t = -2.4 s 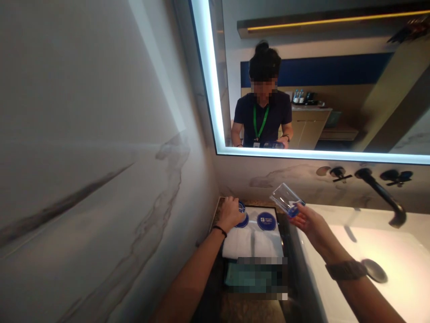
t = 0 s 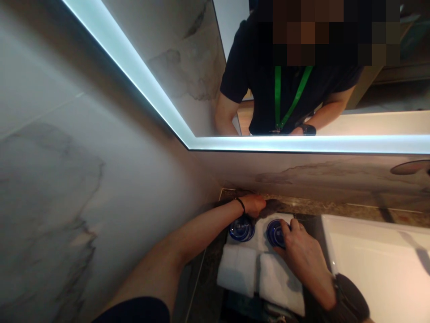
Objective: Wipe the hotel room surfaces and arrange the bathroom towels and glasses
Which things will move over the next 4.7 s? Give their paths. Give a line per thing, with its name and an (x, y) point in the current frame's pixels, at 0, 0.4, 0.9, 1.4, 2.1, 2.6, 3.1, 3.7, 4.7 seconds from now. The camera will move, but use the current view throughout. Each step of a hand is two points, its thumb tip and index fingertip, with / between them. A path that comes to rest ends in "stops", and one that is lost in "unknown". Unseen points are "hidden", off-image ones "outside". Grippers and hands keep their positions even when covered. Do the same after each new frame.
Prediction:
dark gray cleaning cloth: (252, 193) (263, 192) (292, 210) (263, 204) (222, 214) (207, 303) (209, 306) outside outside
bunch of teal amenity packets: (259, 308) (259, 308) (259, 308) (259, 308) (259, 308) (259, 308) (259, 308) (259, 308) outside
right hand: (281, 244)/(281, 226) (282, 244)/(282, 224) (283, 243)/(283, 221) (282, 244)/(283, 225) (280, 248)/(286, 233) (280, 250)/(285, 233) outside/(272, 321) outside outside

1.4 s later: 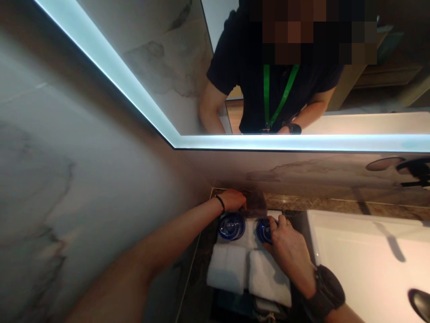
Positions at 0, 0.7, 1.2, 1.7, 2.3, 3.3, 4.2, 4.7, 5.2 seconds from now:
dark gray cleaning cloth: (253, 203) (212, 215) (196, 306) (199, 308) outside outside outside outside (196, 312)
bunch of teal amenity packets: (251, 305) (251, 305) (251, 305) (251, 305) (251, 305) (256, 317) (267, 310) (264, 308) (258, 307)
left hand: (238, 208)/(245, 212) (207, 241)/(218, 230) outside outside/(208, 294) outside outside/(243, 310) outside/(264, 295) outside/(268, 322) outside/(208, 307)
right hand: (270, 241)/(271, 223) (269, 245)/(274, 230) (268, 247)/(273, 230) outside/(260, 317) outside outside (270, 314)/(274, 291) (267, 306)/(273, 296) (273, 317)/(266, 303)

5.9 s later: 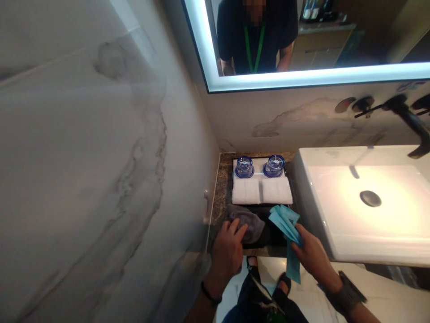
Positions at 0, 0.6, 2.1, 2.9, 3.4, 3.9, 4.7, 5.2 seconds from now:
dark gray cleaning cloth: (245, 224) (252, 220) (253, 220) (268, 227) (211, 228) (219, 236) stops
bunch of teal amenity packets: (288, 231) (292, 237) (291, 237) (293, 238) (293, 241) (303, 242) (299, 241) (299, 243)
left hand: (237, 241)/(247, 225) (280, 237)/(275, 238) (263, 235)/(260, 238) (269, 223)/(278, 217) (222, 228)/(226, 217) (278, 227)/(274, 219) (273, 219)/(276, 218) (260, 219)/(265, 210)
right hand: (295, 242)/(291, 227) (297, 245)/(296, 232) (298, 245)/(294, 233) (299, 246)/(296, 235) (296, 241)/(294, 233) (302, 240)/(304, 237) (299, 241)/(299, 235) (299, 242)/(299, 237)

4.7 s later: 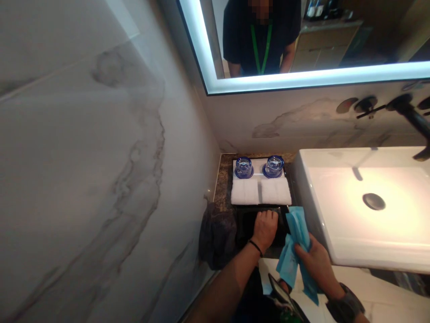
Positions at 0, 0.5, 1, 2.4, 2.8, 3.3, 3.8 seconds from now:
bunch of teal amenity packets: (297, 244) (296, 246) (297, 247) (296, 245) (299, 245) (302, 247) (304, 250)
left hand: (272, 221)/(274, 220) (258, 221)/(265, 212) (264, 223)/(269, 217) (261, 228)/(263, 228) (262, 233)/(259, 229) (277, 234)/(272, 233) (267, 227)/(266, 227)
right hand: (296, 244)/(297, 238) (296, 246)/(297, 240) (297, 248)/(297, 241) (289, 239)/(292, 239) (292, 241)/(295, 240) (294, 244)/(297, 243) (297, 247)/(299, 246)

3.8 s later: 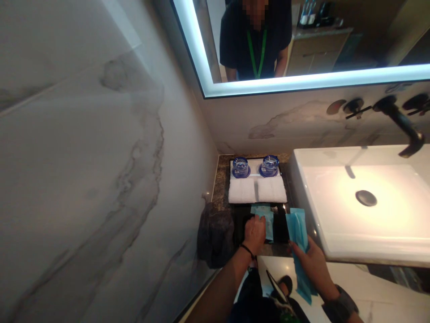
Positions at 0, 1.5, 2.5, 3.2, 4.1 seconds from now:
bunch of teal amenity packets: (299, 244) (281, 241) (279, 244) (283, 235) (271, 223)
left hand: (263, 224)/(263, 225) (282, 267)/(280, 241) (249, 245)/(255, 244) (248, 246)/(248, 237) (247, 233)/(254, 226)
right hand: (291, 241)/(295, 241) (278, 234)/(277, 232) (276, 237)/(277, 236) (284, 228)/(282, 229) (281, 219)/(278, 208)

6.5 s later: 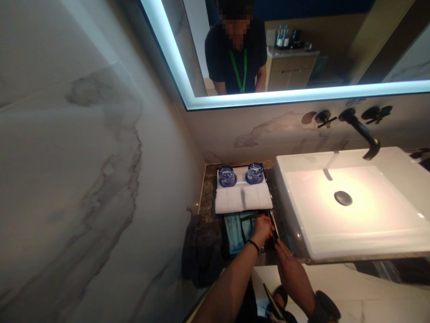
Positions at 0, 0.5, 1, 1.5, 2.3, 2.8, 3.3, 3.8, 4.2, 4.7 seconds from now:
left hand: (269, 224)/(272, 221) (269, 229)/(273, 224) (268, 228)/(272, 226) (264, 230)/(267, 219) (247, 225)/(249, 214) (224, 241)/(231, 240) (231, 245)/(235, 244) (235, 240)/(240, 239) (212, 227)/(214, 213) unknown
right hand: (284, 261)/(275, 245) (285, 261)/(276, 245) (286, 261)/(275, 244) (286, 261)/(276, 246) (282, 258)/(276, 246) (272, 219)/(275, 207) (269, 220)/(273, 207) (269, 217)/(271, 203) (269, 217)/(271, 205) (265, 216)/(267, 204)

